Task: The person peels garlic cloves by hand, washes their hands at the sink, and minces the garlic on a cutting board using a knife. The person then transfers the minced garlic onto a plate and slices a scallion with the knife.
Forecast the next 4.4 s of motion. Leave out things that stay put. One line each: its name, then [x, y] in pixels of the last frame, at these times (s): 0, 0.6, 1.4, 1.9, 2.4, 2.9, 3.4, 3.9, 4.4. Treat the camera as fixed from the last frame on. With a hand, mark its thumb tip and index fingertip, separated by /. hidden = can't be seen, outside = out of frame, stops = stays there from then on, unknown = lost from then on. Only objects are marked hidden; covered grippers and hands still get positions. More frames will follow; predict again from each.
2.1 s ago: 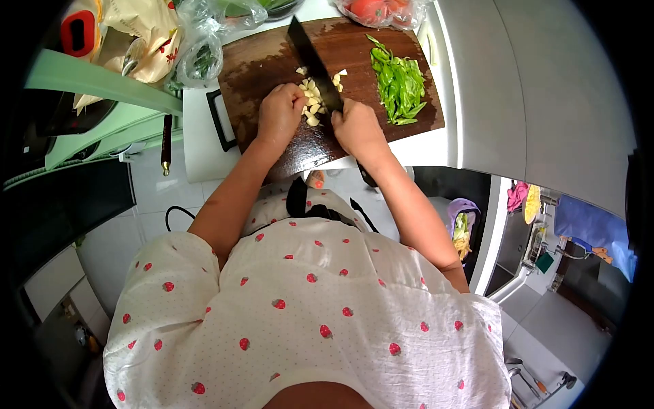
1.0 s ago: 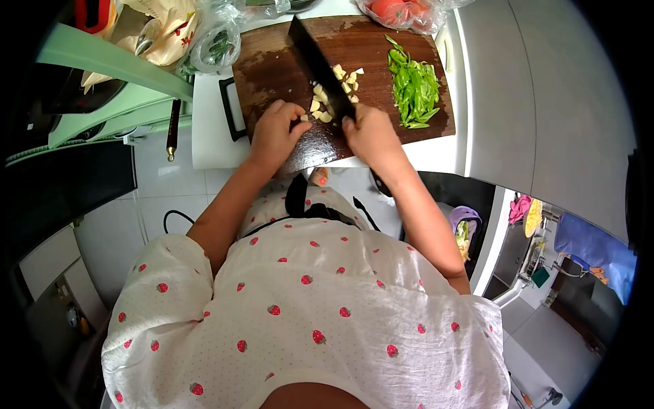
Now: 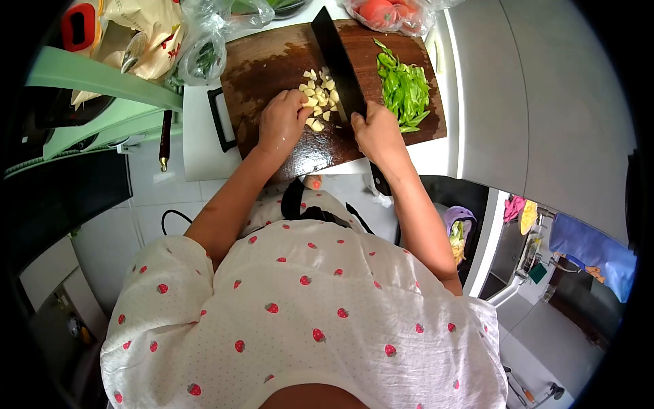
black cleaver: [341, 70] [344, 72] [359, 71] [345, 69] [327, 70] [321, 72] [304, 76] [303, 77] [315, 74]
left hand: [307, 108]/[302, 101] [312, 106]/[306, 97] [318, 105]/[309, 85] [312, 104]/[308, 97] [309, 103]/[306, 98] [301, 102]/[298, 100] [291, 108]/[286, 106] [283, 110]/[279, 108] [276, 87]/[274, 74]
right hand: [353, 113]/[358, 116] [358, 111]/[361, 113] [367, 110]/[372, 114] [360, 113]/[364, 119] [345, 114]/[349, 116] [340, 115]/[345, 119] [326, 117]/[332, 120] [324, 119]/[331, 121] [336, 112]/[342, 114]

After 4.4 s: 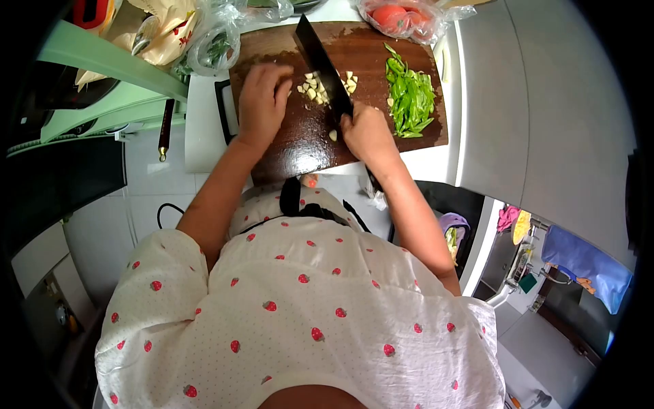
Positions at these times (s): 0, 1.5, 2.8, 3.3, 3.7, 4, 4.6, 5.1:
black cleaver: [327, 74] [344, 87] [337, 113] [336, 123] [342, 101] [348, 90] [359, 77] [366, 77]
left hand: [287, 83]/[287, 70] [308, 79]/[308, 71] [299, 103]/[299, 98] [296, 120]/[296, 114] [308, 95]/[308, 89] [315, 82]/[316, 75] [331, 63]/[330, 56] [338, 62]/[342, 53]
right hand: [345, 113]/[350, 115] [368, 103]/[368, 96] [363, 126]/[360, 120] [360, 137]/[360, 130] [372, 118]/[370, 113] [374, 105]/[375, 101] [380, 94]/[381, 90] [385, 98]/[386, 95]

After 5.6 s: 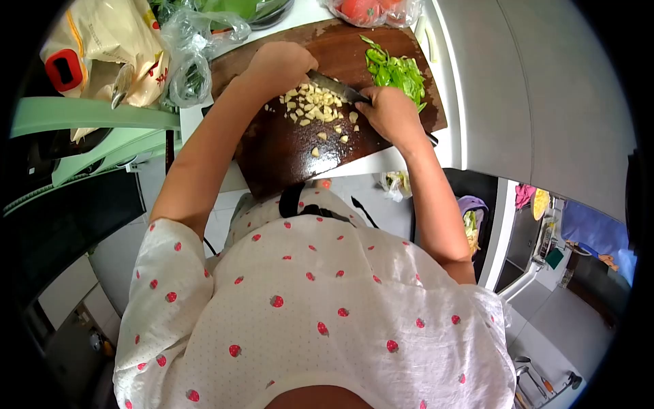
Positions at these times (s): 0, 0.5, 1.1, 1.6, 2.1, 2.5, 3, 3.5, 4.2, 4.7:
black cleaver: [334, 88] [326, 99] [322, 108] [322, 120] [321, 131] [327, 109] [332, 91] [336, 82] [331, 96] [326, 106]
left hand: [306, 79]/[306, 70] [296, 95]/[297, 86] [289, 104]/[289, 96] [286, 114]/[285, 106] [285, 127]/[282, 120] [294, 105]/[292, 98] [300, 87]/[298, 78] [307, 78]/[308, 66] [300, 88]/[299, 79] [292, 100]/[291, 92]
right hand: [361, 108]/[362, 102] [352, 118]/[352, 113] [349, 120]/[350, 115] [349, 134]/[351, 133] [347, 144]/[348, 136] [355, 123]/[353, 116] [359, 109]/[358, 104] [361, 97]/[363, 94] [354, 111]/[357, 105] [355, 122]/[353, 117]

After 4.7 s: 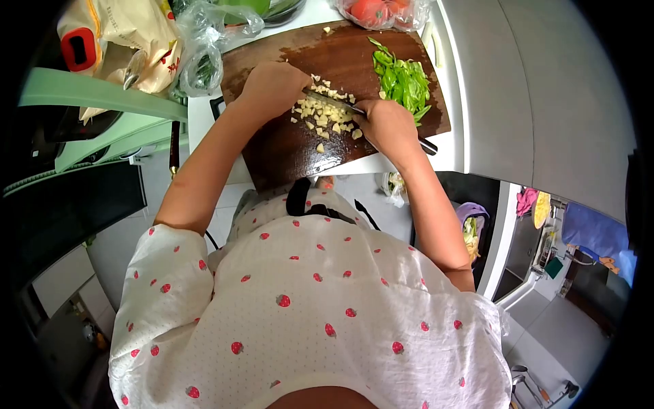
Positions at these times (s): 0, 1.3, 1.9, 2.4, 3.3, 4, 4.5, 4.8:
black cleaver: [333, 102] [331, 120] [336, 151] [335, 111] [338, 88] [342, 91] [335, 99] [331, 101]
left hand: [300, 96]/[299, 88] [296, 115]/[294, 107] [302, 151]/[300, 145] [300, 113]/[296, 104] [306, 86]/[307, 75] [312, 86]/[313, 76] [303, 96]/[302, 85] [300, 97]/[298, 88]
right hand: [361, 119]/[359, 114] [355, 131]/[356, 125] [369, 158]/[372, 156] [364, 121]/[366, 118] [366, 102]/[367, 99] [365, 107]/[368, 103] [363, 116]/[366, 112] [360, 118]/[364, 113]

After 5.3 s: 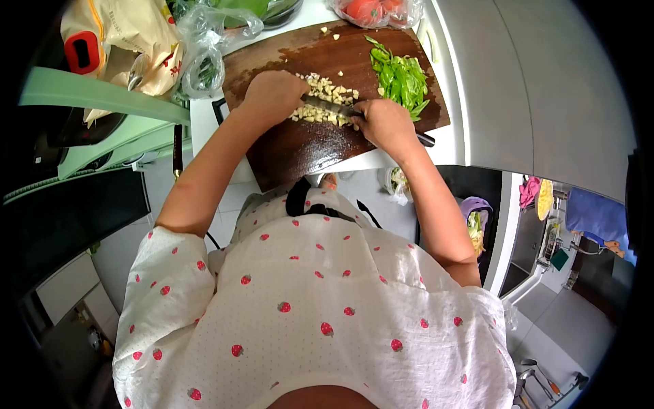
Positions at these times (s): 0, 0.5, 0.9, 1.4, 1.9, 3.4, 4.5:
black cleaver: [330, 106] [329, 121] [334, 106] [337, 92] [341, 90] [447, 88] [363, 87]
left hand: [299, 107]/[297, 99] [298, 115]/[294, 109] [302, 101]/[298, 95] [309, 86]/[307, 78] [312, 87]/[312, 77] [375, 96]/[381, 89] [314, 81]/[311, 66]
right hand: [354, 120]/[361, 120] [356, 131]/[360, 131] [361, 118]/[365, 119] [364, 107]/[367, 104] [370, 106]/[371, 103] [436, 131]/[439, 146] [365, 134]/[369, 136]

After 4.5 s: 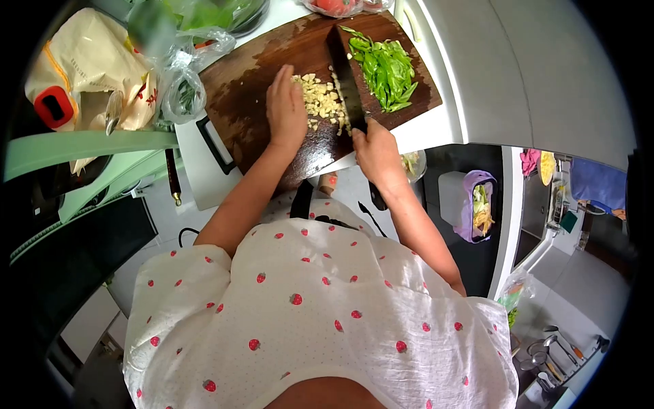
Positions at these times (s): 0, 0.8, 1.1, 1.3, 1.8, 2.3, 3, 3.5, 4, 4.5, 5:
black cleaver: [346, 82] [361, 79] [355, 89] [353, 97] [344, 98] [333, 59] [360, 53] [371, 118] [378, 119] [346, 101] [369, 84]
pile of chopped garlic: [320, 101] [314, 101] [316, 97] [313, 100] [305, 107] stops
left hand: [295, 84]/[289, 69] [344, 120]/[309, 72] [342, 110]/[301, 61] [325, 86]/[289, 50] [274, 54]/[285, 43] [278, 85]/[312, 74] [266, 87]/[295, 75] [286, 58]/[293, 48] [263, 70]/[277, 61] [275, 84]/[277, 69] [261, 82]/[266, 70]
right hand: [356, 130]/[360, 131] [368, 117]/[366, 120] [369, 134]/[367, 137] [368, 143]/[367, 147] [376, 137]/[372, 143] [358, 84]/[357, 95] [379, 81]/[374, 92] [384, 150]/[379, 162] [389, 151]/[384, 165] [377, 152]/[378, 139] [392, 138]/[391, 132]

